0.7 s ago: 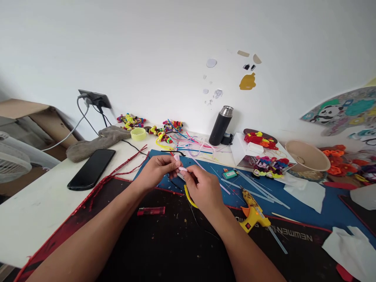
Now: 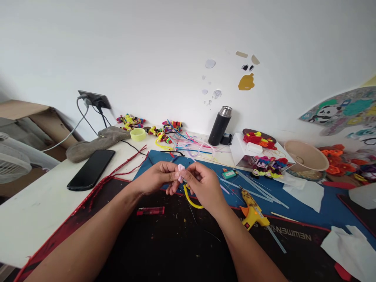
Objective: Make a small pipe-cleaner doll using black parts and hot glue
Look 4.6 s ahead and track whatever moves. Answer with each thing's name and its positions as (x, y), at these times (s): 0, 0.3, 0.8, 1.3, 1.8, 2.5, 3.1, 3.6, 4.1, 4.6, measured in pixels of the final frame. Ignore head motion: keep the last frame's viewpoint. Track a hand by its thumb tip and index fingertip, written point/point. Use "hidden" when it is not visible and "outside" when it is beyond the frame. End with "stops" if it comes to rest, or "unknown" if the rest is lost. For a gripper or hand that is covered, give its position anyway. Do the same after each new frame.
short pink pipe-cleaner piece: (180, 172) (178, 179) (182, 173) (183, 173) (181, 167) (186, 168) stops
left hand: (183, 174)/(180, 183) (180, 180)/(175, 189) (182, 168)/(183, 182) (189, 175)/(182, 184) (184, 170)/(175, 181) (188, 167)/(178, 181) (190, 169)/(184, 178) (187, 166)/(179, 177) (186, 164)/(178, 179) (188, 167)/(180, 178)
right hand: (180, 170)/(185, 178) (177, 173)/(179, 174) (184, 166)/(187, 172) (183, 166)/(187, 172) (183, 166)/(179, 170) (186, 163)/(189, 174) (189, 163)/(191, 176) (187, 162)/(186, 175) (185, 166)/(185, 179) (186, 165)/(189, 180)

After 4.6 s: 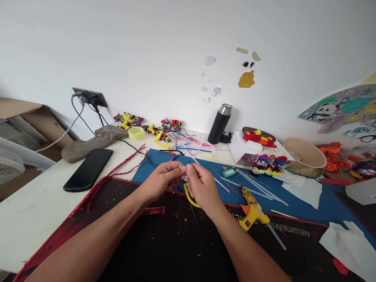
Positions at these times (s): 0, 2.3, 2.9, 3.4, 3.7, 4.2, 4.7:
short pink pipe-cleaner piece: (187, 168) (186, 169) (184, 171) (185, 164) (195, 170) (190, 169) (189, 172)
left hand: (188, 167)/(180, 178) (186, 163)/(179, 174) (186, 173)/(181, 181) (187, 164)/(181, 171) (197, 171)/(192, 176) (190, 169)/(186, 170) (183, 159)/(181, 158)
right hand: (186, 164)/(189, 179) (189, 162)/(191, 178) (186, 166)/(192, 181) (216, 148)/(213, 164) (227, 145)/(223, 159) (224, 145)/(219, 160) (221, 146)/(216, 162)

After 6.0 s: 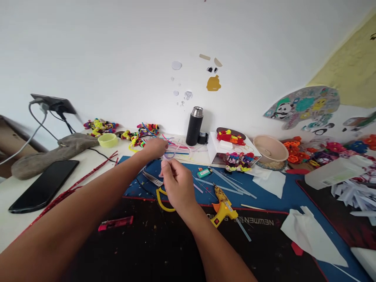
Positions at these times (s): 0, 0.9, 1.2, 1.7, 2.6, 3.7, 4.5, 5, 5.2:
long pink pipe cleaner: hidden (173, 134) (177, 128) (151, 165) (145, 164) (142, 187) (137, 188) (139, 197) (140, 199)
left hand: (164, 148)/(165, 149) (152, 133)/(150, 133) (136, 139)/(134, 138) (124, 164)/(126, 163) (126, 146)/(131, 148) (143, 168)/(151, 174) (142, 172)/(144, 180) (148, 181)/(148, 190) (150, 183)/(149, 193)
right hand: (164, 160)/(164, 176) (150, 170)/(154, 184) (152, 164)/(148, 176) (174, 153)/(171, 164) (163, 158)/(159, 168) (137, 178)/(138, 192) (135, 179)/(139, 193) (146, 171)/(150, 177) (145, 172)/(149, 178)

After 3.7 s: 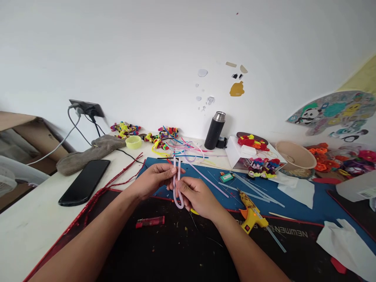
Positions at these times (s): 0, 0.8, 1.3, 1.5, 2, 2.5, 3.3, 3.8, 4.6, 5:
long pink pipe cleaner: (177, 188) (174, 189) (175, 198) (175, 200) (176, 200) (173, 206) (176, 194) (191, 172) (191, 169) (194, 168)
left hand: (178, 170)/(182, 176) (179, 174)/(178, 181) (184, 183)/(181, 192) (185, 185)/(181, 195) (185, 184)/(182, 196) (183, 188)/(180, 197) (189, 190)/(184, 191) (186, 176)/(185, 186) (180, 169)/(181, 170) (180, 171)/(182, 170)
right hand: (175, 179)/(172, 193) (174, 181)/(173, 193) (180, 173)/(181, 179) (180, 174)/(181, 180) (180, 173)/(181, 180) (177, 176)/(178, 181) (186, 170)/(187, 177) (199, 162)/(199, 169) (207, 158)/(206, 165) (209, 157)/(208, 164)

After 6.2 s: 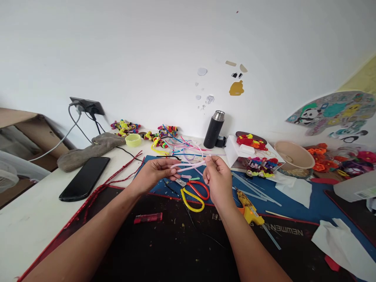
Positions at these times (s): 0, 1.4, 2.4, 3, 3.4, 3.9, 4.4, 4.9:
long pink pipe cleaner: (190, 166) (189, 163) (187, 164) (187, 166) (188, 168) (179, 188) (186, 183) (182, 186)
left hand: (179, 171)/(181, 164) (175, 162)/(175, 161) (176, 164)/(172, 166) (175, 169)/(172, 171) (176, 174)/(173, 177) (189, 181)/(189, 191) (188, 167)/(183, 179) (156, 142)/(161, 138)
right hand: (206, 155)/(205, 162) (204, 156)/(203, 163) (202, 157)/(202, 164) (202, 157)/(203, 164) (203, 157)/(203, 165) (191, 163)/(190, 171) (195, 161)/(190, 170) (189, 163)/(184, 176)

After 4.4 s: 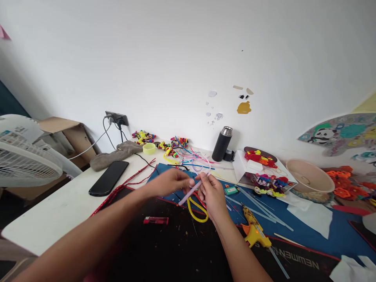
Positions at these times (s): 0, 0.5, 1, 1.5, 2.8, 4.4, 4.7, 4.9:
long pink pipe cleaner: (192, 190) (188, 193) (187, 193) (187, 193) (179, 200) (178, 203) stops
yellow, red and green pipe-cleaner doll: (172, 153) (172, 150) (172, 148) hidden (166, 136) stops
yellow, red and green pipe-cleaner doll: (162, 146) (162, 146) (162, 146) (162, 146) (162, 146) (160, 138) (154, 131) (154, 131)
left hand: (194, 176)/(190, 186) (168, 151)/(173, 148) (172, 153)/(173, 148) unknown
right hand: (201, 170)/(196, 179) (196, 172)/(191, 184) (194, 173)/(189, 185) (191, 174)/(188, 186) (180, 184)/(179, 199) (177, 187)/(180, 201) stops

